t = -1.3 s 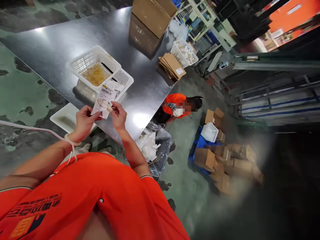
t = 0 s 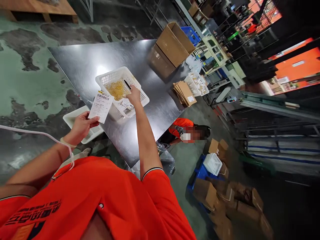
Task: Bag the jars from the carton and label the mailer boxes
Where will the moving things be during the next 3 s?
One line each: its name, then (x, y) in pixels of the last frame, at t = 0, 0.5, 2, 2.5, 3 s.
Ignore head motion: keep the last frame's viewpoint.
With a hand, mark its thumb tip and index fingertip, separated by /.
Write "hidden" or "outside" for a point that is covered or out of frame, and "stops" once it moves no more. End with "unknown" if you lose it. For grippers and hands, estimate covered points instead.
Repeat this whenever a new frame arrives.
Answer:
white shipping label strip: (101, 107) (127, 119) outside outside outside
left hand: (100, 117)/(95, 113) (119, 125)/(116, 118) outside outside unknown
right hand: (125, 88)/(127, 87) (128, 117)/(130, 120) outside outside outside

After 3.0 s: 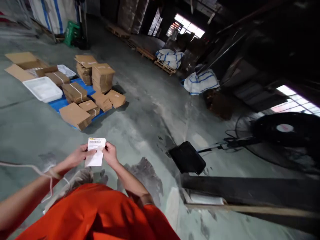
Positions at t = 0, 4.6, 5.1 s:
white shipping label strip: (95, 152) (115, 73) (118, 75)
bundle of flat brown mailer boxes: (103, 73) hidden (114, 87)

